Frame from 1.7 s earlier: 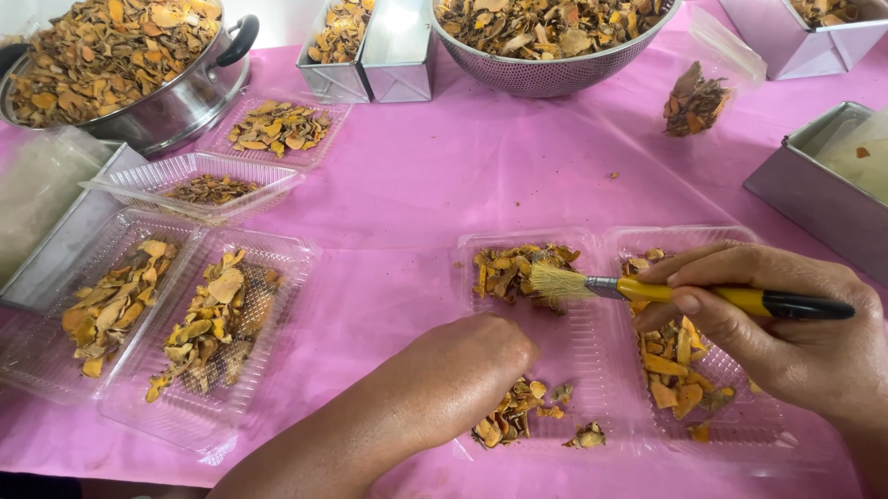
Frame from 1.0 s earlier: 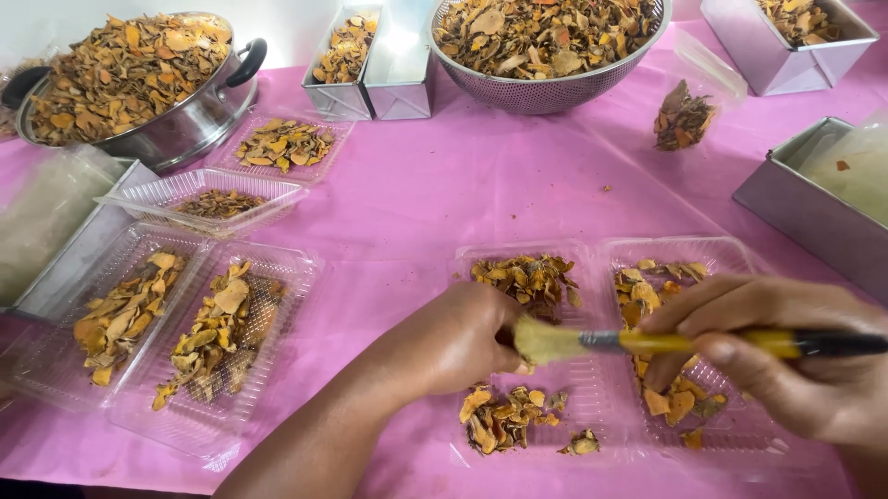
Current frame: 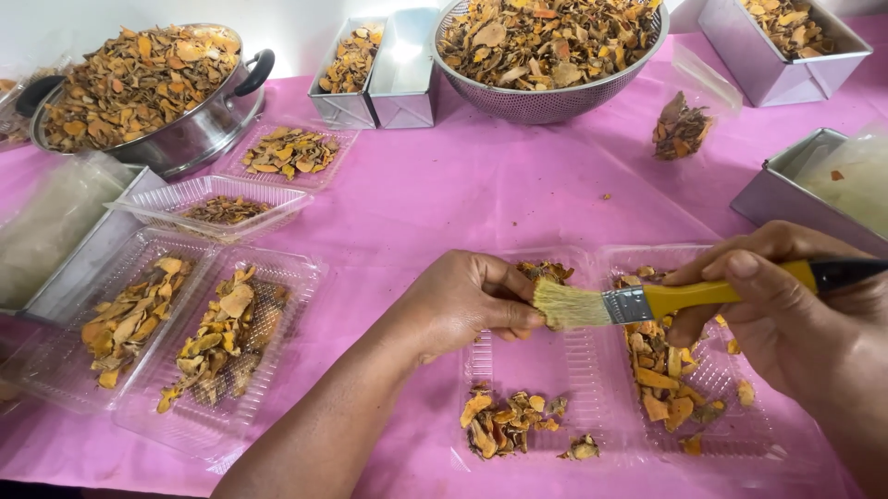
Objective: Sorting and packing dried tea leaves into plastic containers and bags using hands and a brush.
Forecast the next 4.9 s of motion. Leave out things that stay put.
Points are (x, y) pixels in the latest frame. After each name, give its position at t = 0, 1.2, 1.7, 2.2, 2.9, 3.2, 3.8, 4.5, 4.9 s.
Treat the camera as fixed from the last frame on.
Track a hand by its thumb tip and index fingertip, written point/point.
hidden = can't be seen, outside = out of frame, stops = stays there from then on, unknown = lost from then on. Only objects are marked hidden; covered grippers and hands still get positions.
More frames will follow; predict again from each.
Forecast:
yellow-handled paintbrush: (708, 292) (713, 278) (712, 280) (721, 304) (705, 317) (692, 312) (729, 261) (743, 264) (737, 270)
pinch of dried orange tea pieces: hidden hidden hidden (541, 307) (536, 279) (543, 283) (534, 267) hidden hidden
left hand: (541, 320)/(540, 303) (531, 427)/(535, 435) (519, 421)/(519, 434) (539, 306)/(547, 285) (536, 274)/(535, 261) (540, 281)/(543, 267) (523, 259)/(541, 252) (558, 440)/(567, 458) (536, 457)/(566, 475)
right hand: (739, 265)/(709, 282) (730, 246)/(712, 268) (738, 251)/(712, 266) (735, 288)/(705, 305) (719, 299)/(695, 309) (697, 300)/(672, 309) (723, 235)/(706, 250) (735, 233)/(715, 252) (728, 239)/(710, 255)

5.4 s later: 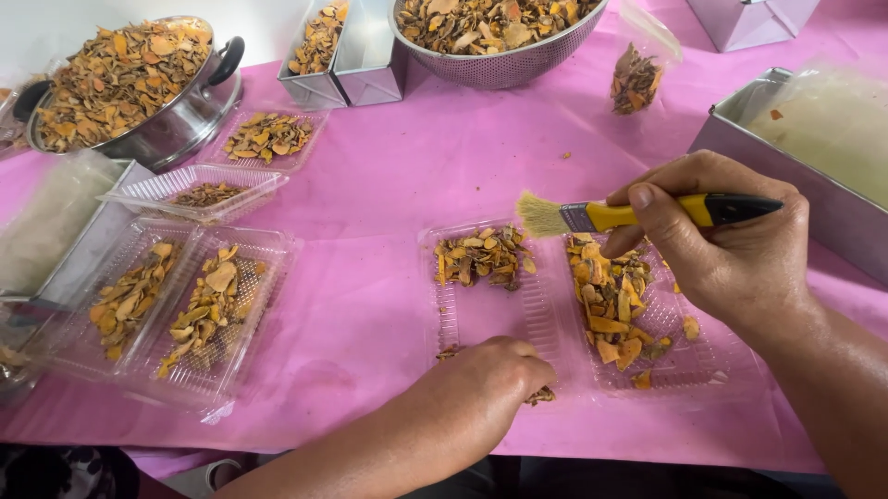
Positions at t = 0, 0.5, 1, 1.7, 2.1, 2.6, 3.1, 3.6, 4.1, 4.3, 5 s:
yellow-handled paintbrush: (645, 213) (640, 216) (635, 220) (610, 269) (640, 212) (597, 207) (598, 209) (595, 210) (597, 215) (599, 215) (652, 205)
small clump of dried brown tea pieces: (541, 395) (546, 400) (516, 337) (481, 262) (499, 257) hidden hidden hidden hidden hidden hidden
left hand: (483, 400)/(524, 411) (490, 412)/(520, 421) (519, 410)/(523, 423) (484, 257)/(483, 247) (496, 267)/(498, 256) (463, 242)/(488, 239) (431, 350)/(444, 370) (435, 351)/(453, 366) (455, 344)/(472, 346) (436, 325)/(460, 337) (478, 291)/(497, 271)
right hand: (632, 188)/(619, 204) (627, 191)/(620, 210) (623, 199)/(617, 217) (607, 257)/(584, 260) (638, 191)/(637, 206) (589, 203)/(590, 206) (586, 202)/(586, 206) (584, 206)/(584, 208) (584, 206)/(583, 209) (586, 207)/(586, 208) (646, 175)/(643, 198)

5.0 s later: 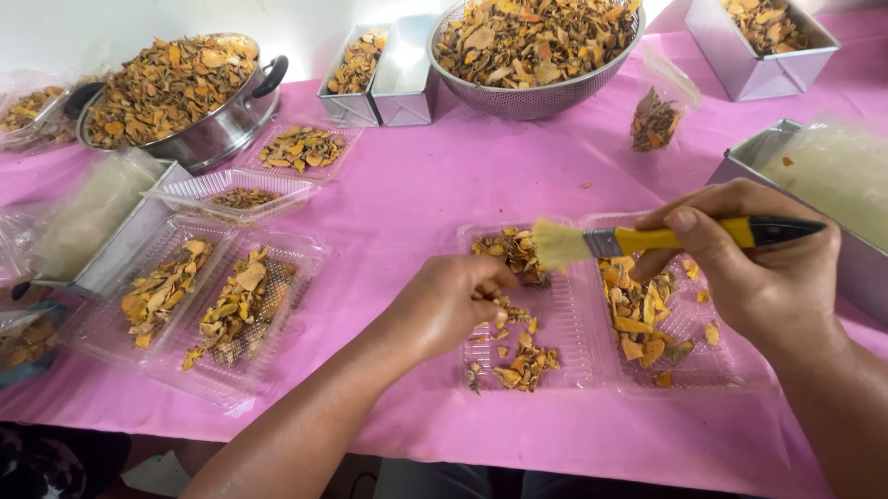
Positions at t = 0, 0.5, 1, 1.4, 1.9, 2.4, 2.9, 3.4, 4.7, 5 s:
yellow-handled paintbrush: (676, 238) (638, 264) (638, 241) (653, 235) (654, 236) (651, 239) (650, 242) (630, 272) (659, 236) (655, 239)
pinch of dried orange tea pieces: (501, 310) (502, 319) (499, 286) (486, 249) hidden hidden hidden hidden hidden hidden
left hand: (499, 310)/(518, 292) (509, 313)/(509, 279) (507, 284)/(505, 249) (494, 246)/(494, 217) (463, 267)/(488, 265) (496, 374)/(542, 338) (489, 358)/(505, 378) (508, 300)/(507, 263) (497, 324)/(558, 326) (533, 375)/(537, 366)
right hand: (671, 211)/(666, 231) (649, 245)/(635, 254) (639, 225)/(632, 228) (651, 214)/(637, 224) (647, 215)/(634, 225) (644, 220)/(631, 228) (643, 220)/(629, 231) (635, 260)/(626, 269) (654, 213)/(652, 232) (647, 217)/(641, 236)

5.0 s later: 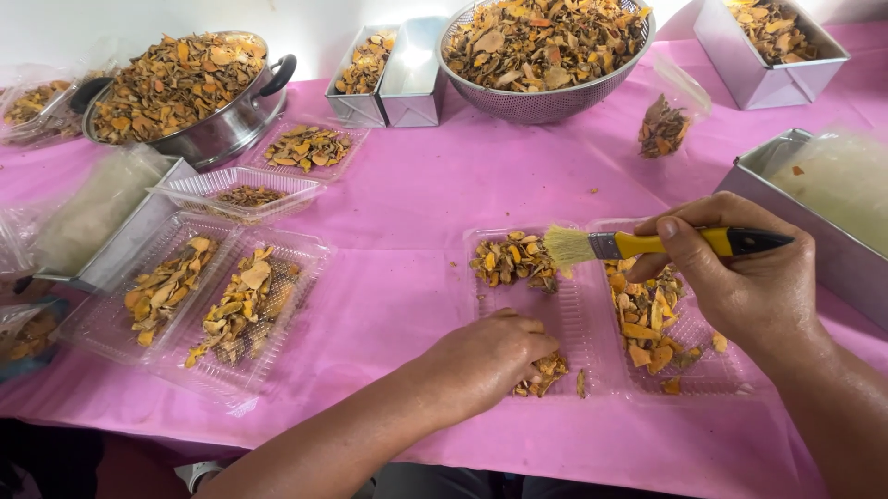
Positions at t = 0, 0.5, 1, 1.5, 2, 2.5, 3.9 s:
yellow-handled paintbrush: (665, 243) (665, 246) (667, 246) (645, 299) (628, 290) (675, 227) (654, 241)
pinch of dried orange tea pieces: hidden hidden hidden (509, 311) (503, 312) (500, 237) hidden
left hand: (537, 378)/(542, 369) (510, 377)/(538, 392) (505, 373)/(523, 391) (510, 310)/(512, 302) (513, 309)/(520, 294) (482, 233)/(505, 232) (494, 374)/(549, 374)
right hand: (658, 220)/(651, 239) (658, 224)/(657, 241) (662, 225)/(652, 240) (635, 282)/(622, 292) (629, 267)/(612, 278) (682, 196)/(663, 216) (646, 224)/(645, 240)

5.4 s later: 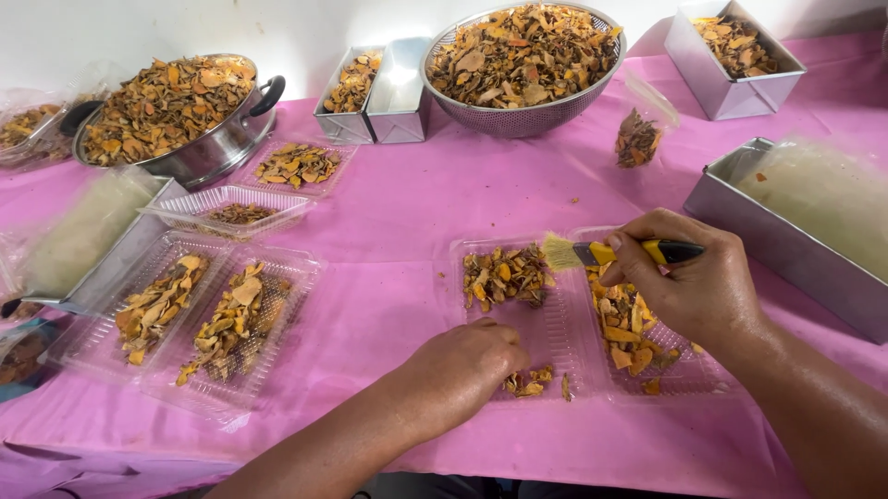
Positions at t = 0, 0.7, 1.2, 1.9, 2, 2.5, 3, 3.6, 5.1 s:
yellow-handled paintbrush: (622, 252) (620, 253) (619, 254) (622, 274) (632, 270) (609, 279) (633, 274) (644, 239) (620, 253)
pinch of dried orange tea pieces: hidden hidden hidden (503, 315) (505, 314) (500, 316) (506, 330) (488, 278) hidden
left hand: (474, 370)/(509, 383) (516, 387)/(557, 398) (489, 397)/(495, 409) (509, 329)/(511, 302) (506, 324)/(508, 299) (494, 314)/(498, 293) (509, 329)/(506, 310) (490, 283)/(490, 267) (474, 379)/(489, 398)
right hand: (614, 240)/(613, 251) (613, 242)/(611, 251) (610, 241)/(612, 255) (626, 249)/(616, 262) (635, 242)/(629, 259) (617, 254)/(607, 267) (640, 251)/(630, 267) (641, 215)/(627, 232) (609, 239)/(611, 250)

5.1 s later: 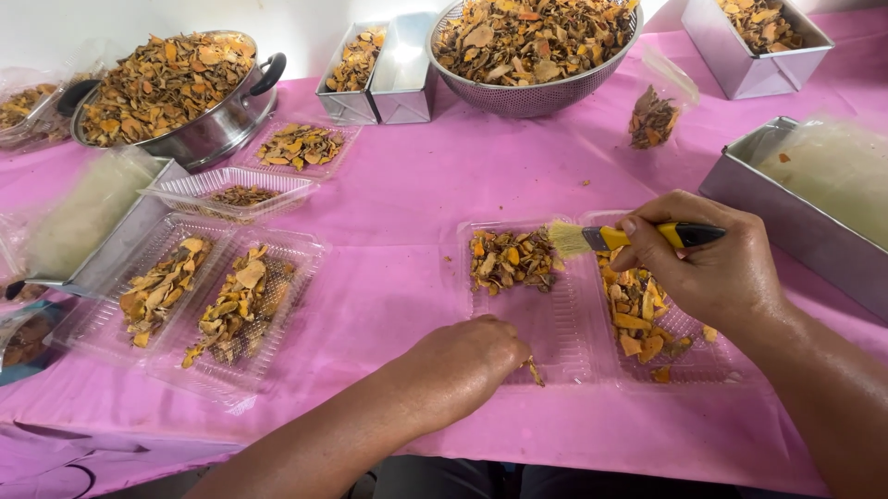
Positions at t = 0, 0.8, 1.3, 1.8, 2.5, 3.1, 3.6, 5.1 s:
yellow-handled paintbrush: (635, 237) (638, 237) (633, 271) (622, 291) (646, 242) (658, 234) (654, 229) (639, 223)
pinch of dried orange tea pieces: hidden hidden (497, 325) (501, 322) (522, 318) (510, 239) (516, 234) hidden
left hand: (481, 365)/(496, 385) (456, 370)/(473, 379) (514, 324)/(523, 304) (504, 310)/(506, 298) (519, 317)/(525, 306) (508, 225)/(516, 225) (497, 241)/(520, 230) (461, 351)/(490, 354)
right hand: (625, 222)/(626, 234) (632, 222)/(627, 232) (636, 248)/(627, 262) (618, 270)/(603, 285) (645, 210)/(627, 228) (661, 199)/(660, 226) (647, 203)/(637, 220) (632, 207)/(639, 225)

